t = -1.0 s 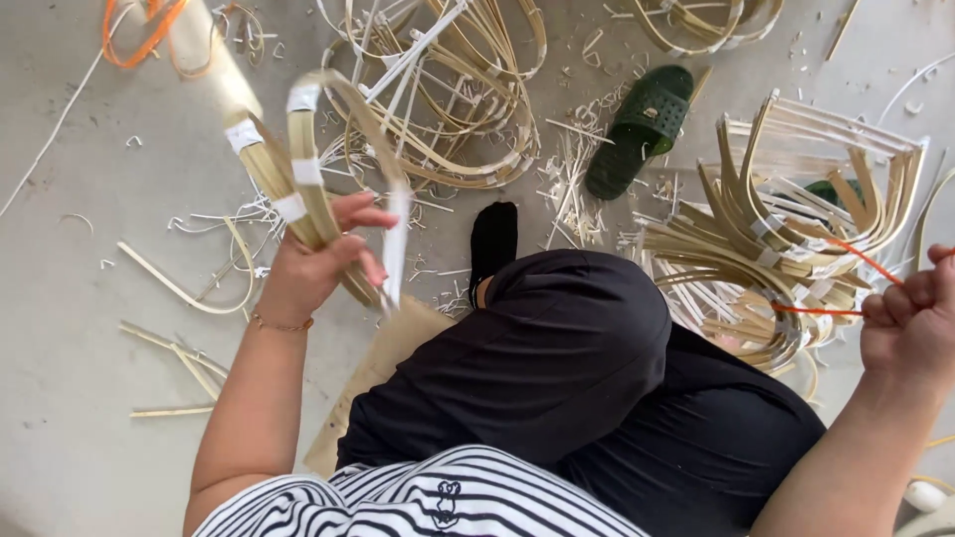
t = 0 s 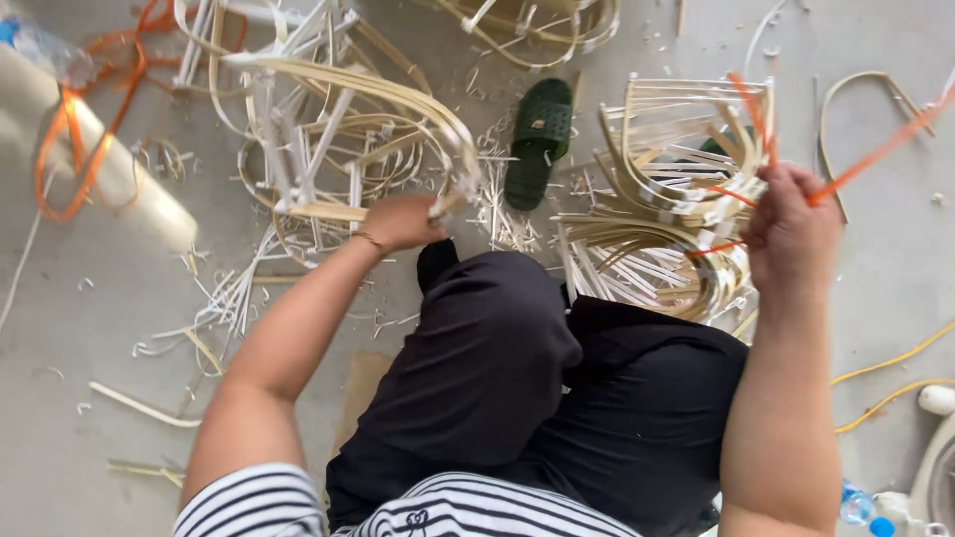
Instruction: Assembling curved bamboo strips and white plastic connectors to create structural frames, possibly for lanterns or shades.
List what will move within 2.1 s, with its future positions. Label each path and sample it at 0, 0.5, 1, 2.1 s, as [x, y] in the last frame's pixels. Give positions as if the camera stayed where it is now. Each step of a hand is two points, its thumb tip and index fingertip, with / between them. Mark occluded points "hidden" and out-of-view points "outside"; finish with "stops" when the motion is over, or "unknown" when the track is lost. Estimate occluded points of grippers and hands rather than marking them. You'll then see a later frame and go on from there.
bunch of curved bamboo frames with white connectors: [358, 131] [632, 52] [523, 92] [587, 178]
orange plastic strap: [798, 191] [755, 185] [895, 240] [776, 169]
large bundle of stacked bamboo frames: [671, 209] [671, 209] [660, 248] [654, 256]
left hand: [437, 229]/[429, 215] [655, 217]/[652, 183] [592, 184]/[564, 144] [624, 155]/[596, 172]
right hand: [775, 172]/[768, 179] [698, 206]/[685, 213] [906, 202]/[851, 183] [764, 171]/[721, 186]

